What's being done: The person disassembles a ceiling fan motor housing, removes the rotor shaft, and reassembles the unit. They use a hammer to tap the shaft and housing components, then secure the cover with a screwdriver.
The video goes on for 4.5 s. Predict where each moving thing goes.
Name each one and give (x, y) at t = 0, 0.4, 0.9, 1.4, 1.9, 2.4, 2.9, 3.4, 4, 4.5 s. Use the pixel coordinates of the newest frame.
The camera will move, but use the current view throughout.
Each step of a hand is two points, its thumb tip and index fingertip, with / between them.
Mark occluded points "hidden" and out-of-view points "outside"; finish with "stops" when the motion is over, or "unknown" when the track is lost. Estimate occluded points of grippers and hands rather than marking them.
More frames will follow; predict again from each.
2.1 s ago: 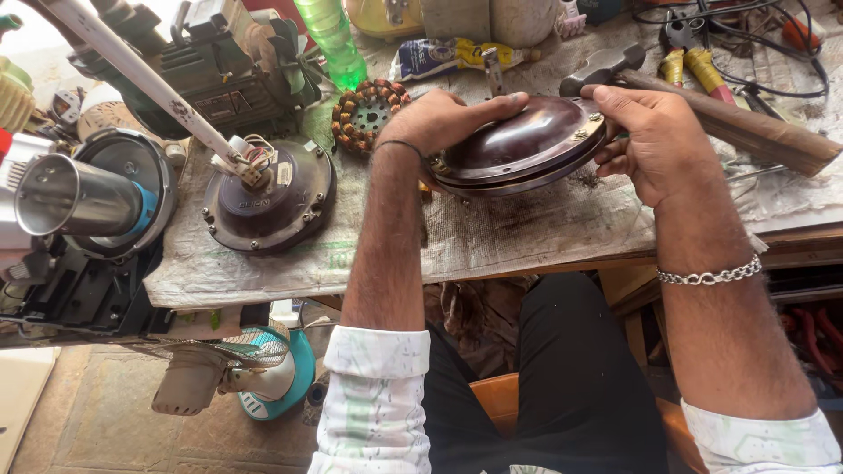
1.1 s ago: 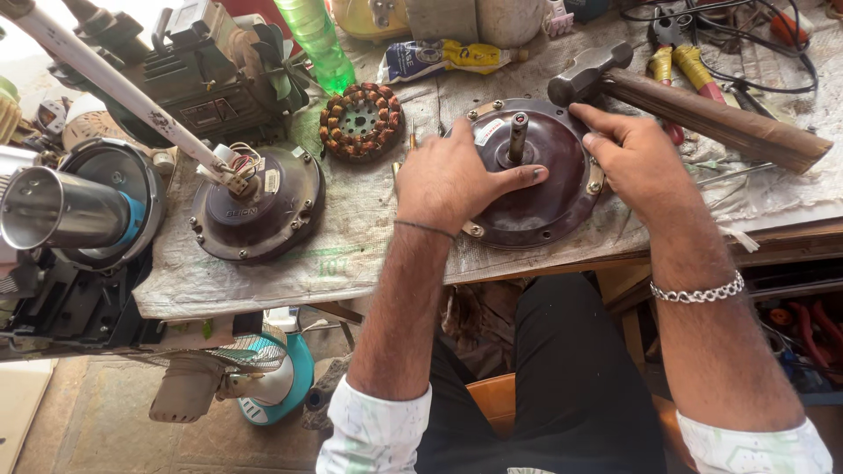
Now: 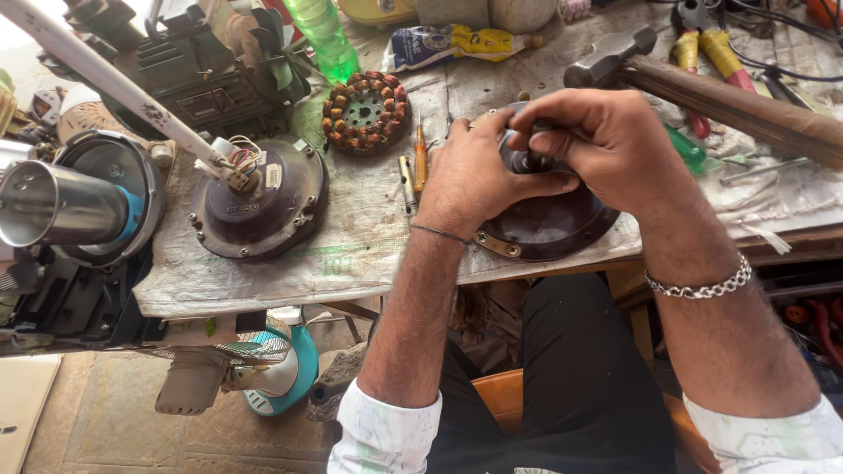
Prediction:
left hand: (575, 195)/(515, 115) (575, 194)/(510, 115) (572, 194)/(513, 115) (571, 195)/(516, 114) (575, 194)/(516, 111) (573, 198)/(519, 116) (568, 198)/(520, 116) (560, 197)/(523, 117) (561, 199)/(523, 125) (562, 201)/(521, 147)
right hand: (534, 136)/(516, 118) (521, 145)/(539, 121) (540, 164)/(545, 126) (541, 152)/(536, 129) (543, 141)/(530, 131) (542, 143)/(532, 124) (523, 144)/(543, 122) (509, 123)/(499, 112) (532, 66)/(499, 122) (496, 75)/(498, 125)

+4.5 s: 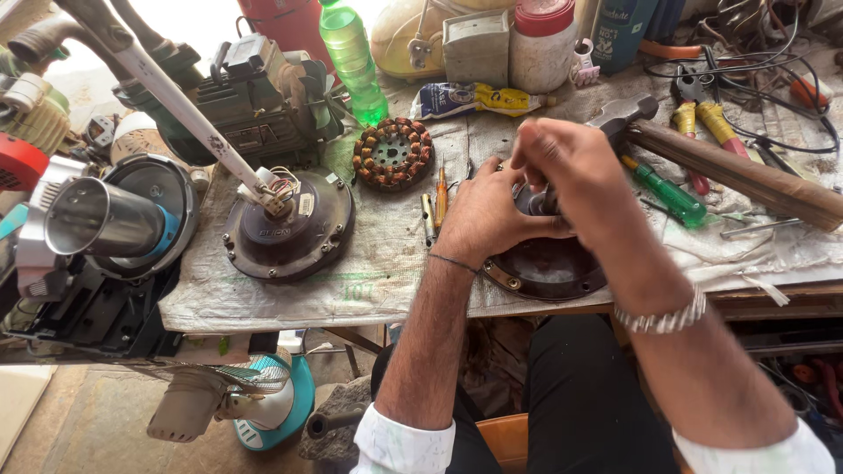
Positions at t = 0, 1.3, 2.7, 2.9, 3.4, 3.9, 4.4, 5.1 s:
glossy maroon fan motor housing with shaft: (543, 229) (551, 226) (565, 231) (564, 227) (565, 226) (566, 229) (568, 230) (560, 223)
left hand: (573, 239)/(537, 187) (549, 231)/(528, 134) (569, 184)/(571, 162) (573, 183)/(571, 159) (578, 185)/(570, 165) (624, 120)/(617, 148) (596, 133)/(598, 161) (552, 182)/(513, 134)
right hand: (526, 126)/(521, 167) (595, 182)/(597, 160) (684, 190)/(647, 206) (627, 207)/(639, 192) (613, 215)/(633, 190) (588, 283)/(629, 174) (595, 308)/(624, 173) (641, 234)/(650, 167)

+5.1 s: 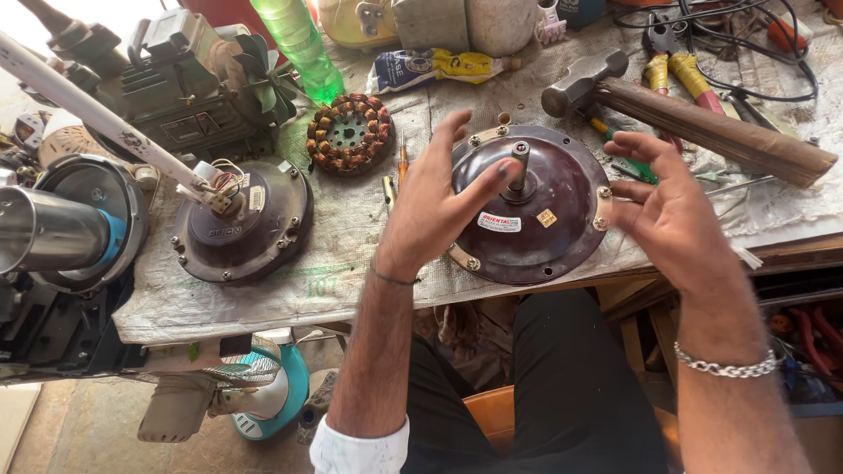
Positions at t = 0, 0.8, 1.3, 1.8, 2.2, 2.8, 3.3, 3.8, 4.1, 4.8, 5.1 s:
glossy maroon fan motor housing with shaft: (524, 204) (521, 199) (523, 199) (523, 199) (520, 197) (517, 198) (523, 197) (520, 196) (523, 196) (518, 181) (502, 178)
left hand: (507, 162)/(467, 109) (413, 161)/(431, 154) (422, 169)/(429, 142) (424, 185)/(432, 145) (429, 177)/(426, 153) (446, 179)/(428, 151) (469, 183)/(451, 150) (470, 190)/(452, 150) (528, 246)/(460, 144) (534, 250)/(457, 147) (531, 245)/(453, 145)
right hand: (609, 210)/(619, 133) (582, 254)/(593, 144) (601, 189)/(608, 155) (624, 174)/(627, 154) (604, 206)/(614, 151) (590, 218)/(602, 151) (571, 282)/(583, 152) (571, 276)/(583, 149) (567, 271)/(583, 152) (560, 238)/(601, 155) (554, 235)/(597, 153)

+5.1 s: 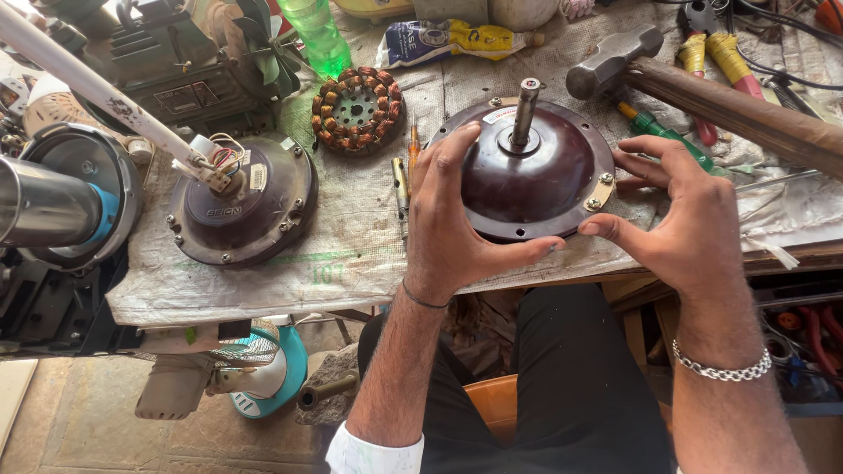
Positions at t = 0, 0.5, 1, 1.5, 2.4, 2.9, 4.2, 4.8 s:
left hand: (554, 243)/(475, 131) (502, 192)/(440, 137) (472, 157)/(447, 142) (472, 158)/(450, 146) (468, 162)/(438, 139) (486, 170)/(439, 141) (455, 151)/(441, 153) (453, 155)/(436, 154)
right hand: (578, 231)/(628, 143) (588, 221)/(621, 146) (577, 216)/(610, 152) (575, 213)/(609, 152) (571, 234)/(604, 159) (583, 243)/(606, 163) (607, 166)/(622, 148) (600, 137)/(619, 122)

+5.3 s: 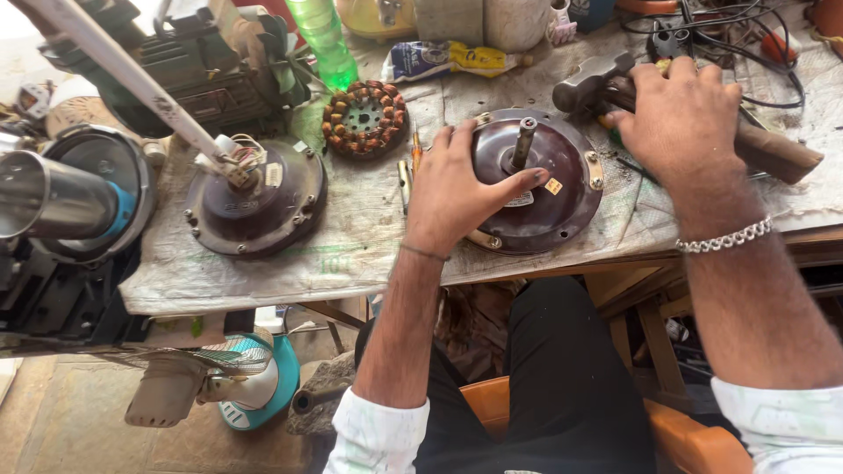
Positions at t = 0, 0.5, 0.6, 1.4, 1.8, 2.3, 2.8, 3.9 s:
glossy maroon fan motor housing with shaft: (529, 180) (534, 183) (532, 186) (517, 154) (520, 161) stops
hammer with wooden handle: (690, 118) (658, 104) (656, 108) (621, 104) (605, 110) (614, 43) (572, 39) (604, 91)
left hand: (542, 187)/(466, 126) (565, 225)/(464, 152) (564, 235)/(476, 129) (559, 177)/(464, 99) (573, 183)/(472, 108) (567, 186)/(485, 109) (564, 185)/(482, 111) (568, 194)/(486, 111)
right hand: (612, 121)/(643, 82) (641, 90)/(643, 106) (626, 97)/(634, 110) (590, 132)/(602, 83) (584, 133)/(590, 87) (596, 71)/(604, 53) (582, 115)/(582, 74) (566, 113)/(566, 58)

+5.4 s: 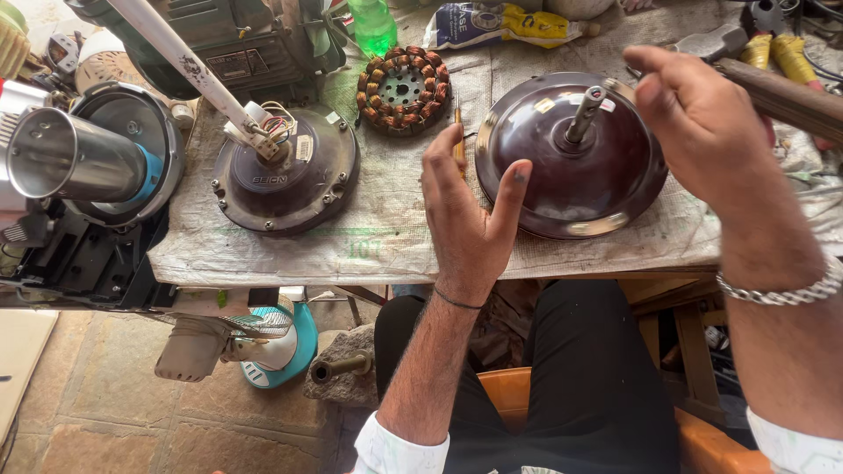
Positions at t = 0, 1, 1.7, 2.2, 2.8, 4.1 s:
left hand: (522, 168)/(455, 126) (508, 176)/(466, 129) (530, 195)/(485, 127) (507, 92)/(456, 92) (502, 111)/(472, 91) (493, 137)/(476, 101)
right hand: (643, 104)/(640, 57) (605, 221)/(620, 112) (667, 147)/(674, 113) (703, 110)/(701, 116) (660, 139)/(664, 122) (664, 136)/(664, 114)

